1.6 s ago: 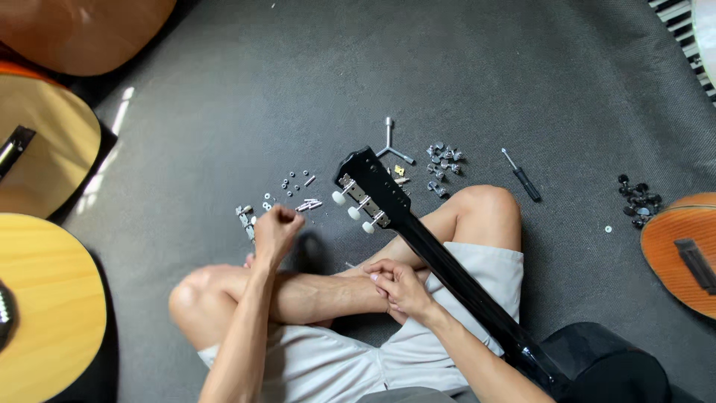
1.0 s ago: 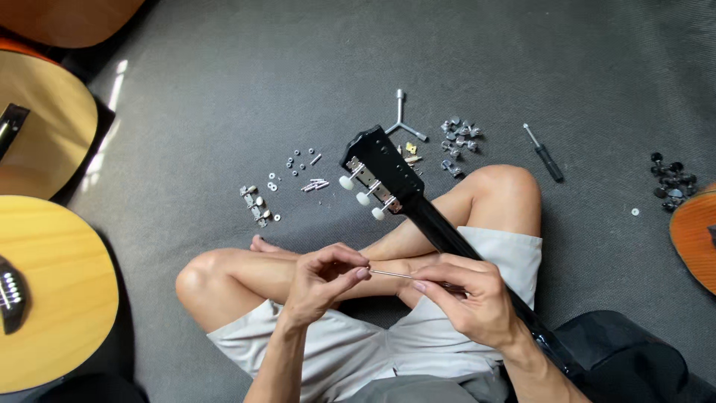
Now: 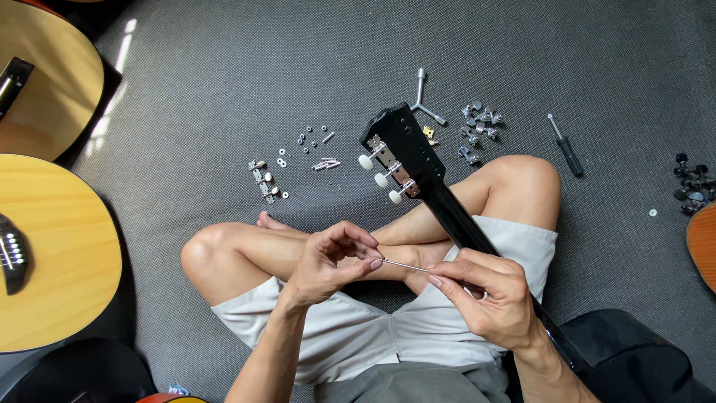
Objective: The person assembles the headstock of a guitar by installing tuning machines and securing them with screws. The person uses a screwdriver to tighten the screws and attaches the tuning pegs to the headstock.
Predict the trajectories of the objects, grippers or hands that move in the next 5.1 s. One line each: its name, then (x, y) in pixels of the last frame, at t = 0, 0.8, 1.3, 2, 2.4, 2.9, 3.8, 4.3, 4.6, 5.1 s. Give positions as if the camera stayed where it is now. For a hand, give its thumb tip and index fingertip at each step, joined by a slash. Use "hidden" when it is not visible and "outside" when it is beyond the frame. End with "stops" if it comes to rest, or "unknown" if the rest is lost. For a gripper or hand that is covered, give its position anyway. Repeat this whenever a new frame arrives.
thin screwdriver: (434, 272) (426, 273) (467, 254) (439, 222) (436, 223) (437, 223) (426, 208) (425, 198) (429, 200) (441, 202)
black guitar: (475, 241) (475, 241) (475, 241) (475, 241) (475, 241) (475, 241) (475, 241) (409, 278) (371, 286) (417, 294)
tiny screw: (384, 260) (387, 248) (425, 207) (419, 185) stops
left hand: (379, 265)/(373, 245) (385, 252)/(380, 239) (420, 207)/(427, 203) (413, 188)/(420, 181) (412, 187)/(421, 181) (412, 187)/(420, 183) (409, 209)/(421, 207) (408, 191)/(395, 170) (384, 190)/(370, 187) (403, 178)/(403, 175)
right hand: (432, 277)/(430, 274) (438, 288)/(421, 272) (467, 256)/(461, 247) (441, 231)/(434, 217) (439, 233)/(429, 219) (442, 231)/(433, 217) (433, 220)/(424, 208) (430, 208)/(431, 206) (435, 209)/(435, 209) (448, 213)/(440, 209)

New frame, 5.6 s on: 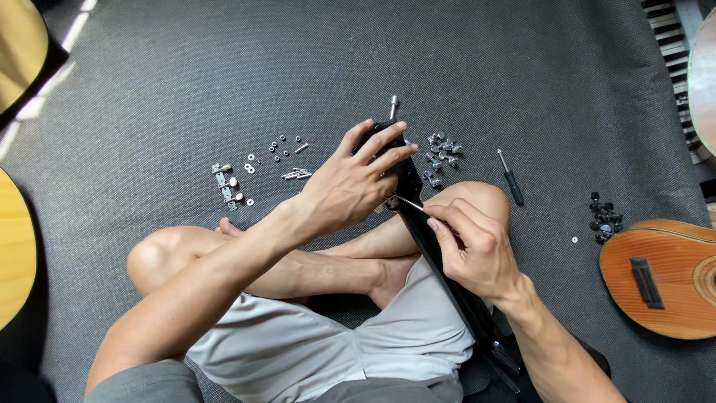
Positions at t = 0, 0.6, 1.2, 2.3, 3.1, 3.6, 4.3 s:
thin screwdriver: (428, 212) (417, 209) (409, 208) (410, 210) (410, 211) (407, 204) (405, 210)
black guitar: (454, 289) (456, 294) (454, 294) (441, 288) (439, 287) (438, 284) (429, 285)
left hand: (390, 186)/(387, 180) (391, 189)/(386, 185) (386, 190)/(384, 185) (388, 199)/(383, 192) (384, 193)/(378, 196) stops
right hand: (429, 217)/(419, 212) (418, 216)/(411, 212) (412, 218)/(407, 210) (413, 214)/(421, 219) (414, 217)/(419, 218) (417, 213)/(422, 216) (413, 217)/(425, 224)

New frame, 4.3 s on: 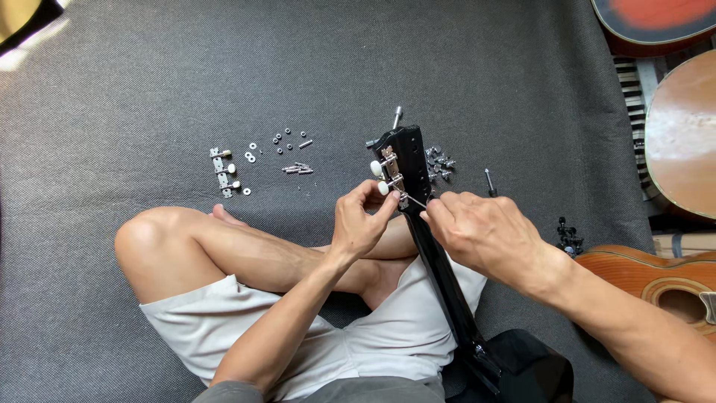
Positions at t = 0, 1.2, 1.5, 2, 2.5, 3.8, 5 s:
left hand: (396, 193)/(390, 195) (398, 193)/(389, 198) (397, 193)/(389, 197) (399, 202)/(393, 193) (406, 208)/(396, 183) (396, 191)/(393, 185) (397, 194)/(389, 184)
right hand: (434, 215)/(445, 222) (438, 219)/(435, 213) (438, 219)/(441, 220) (439, 221)/(443, 220) (432, 212)/(427, 208) (437, 221)/(432, 215) (425, 226)/(427, 220)

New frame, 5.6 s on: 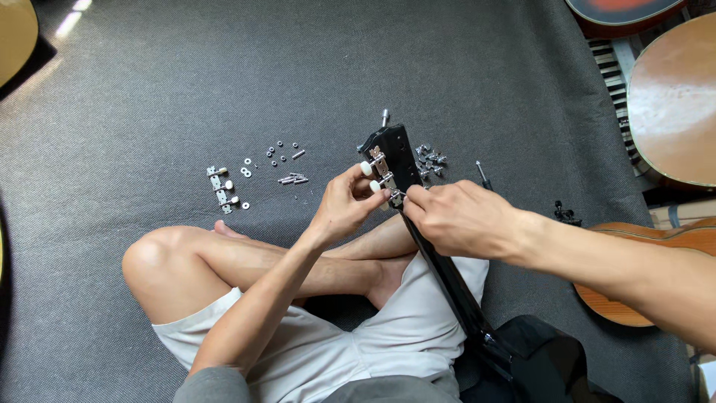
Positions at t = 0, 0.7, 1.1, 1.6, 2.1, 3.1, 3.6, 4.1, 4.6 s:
right hand: (429, 214)/(423, 210) (414, 198)/(416, 202) (422, 216)/(420, 211) (421, 202)/(418, 202) (421, 217)/(417, 213) (415, 219)/(419, 213) (421, 219)/(418, 209) (421, 208)/(419, 205) (439, 212)/(428, 207)

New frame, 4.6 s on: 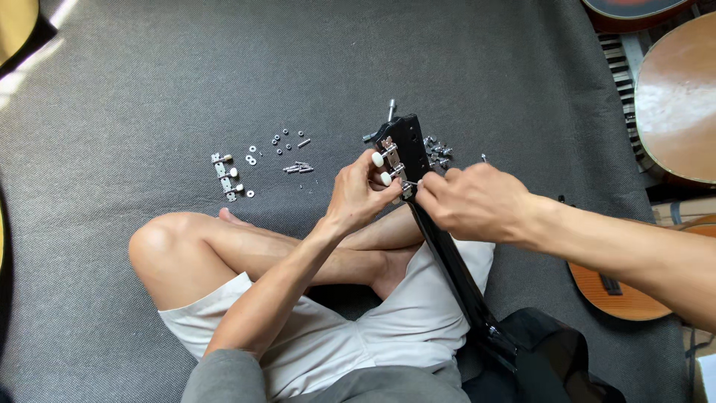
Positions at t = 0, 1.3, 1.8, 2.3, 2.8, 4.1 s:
thin screwdriver: (420, 186) (414, 185) (416, 190) (411, 186) (410, 192) (451, 191)
black guitar: (456, 272) (456, 276) (457, 275) (454, 273) (453, 274) (447, 259)
left hand: (399, 182)/(385, 175) (397, 183)/(383, 175) (399, 186)/(383, 177) (393, 186)/(381, 178) (395, 186)/(381, 177) (405, 208)/(377, 186)
right hand: (448, 201)/(437, 196) (428, 197)/(427, 197) (442, 206)/(430, 202) (425, 196)/(423, 198) (431, 208)/(424, 206) (417, 194)/(415, 181)

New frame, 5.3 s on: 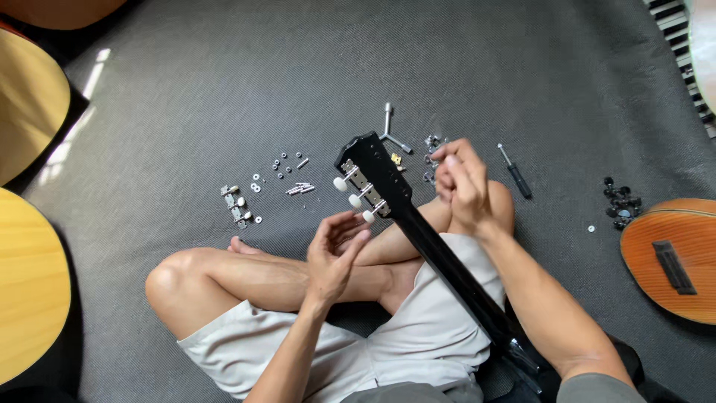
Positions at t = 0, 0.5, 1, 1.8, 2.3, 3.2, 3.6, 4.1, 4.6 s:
thin screwdriver: (450, 168) (473, 167) (457, 174) stops
small metal tuning post: hidden hidden hidden (300, 191) (235, 174) (247, 197) stops
left hand: (366, 234)/(352, 215) (267, 228)/(266, 227) (273, 184)/(272, 184) (295, 190)/(294, 188) (242, 178)/(237, 172) (248, 203)/(243, 193) stops
right hand: (444, 162)/(428, 157) (478, 173)/(477, 173) (477, 147)/(479, 155) (335, 269)/(334, 281) (315, 216)/(312, 215) (274, 179)/(278, 177) stops

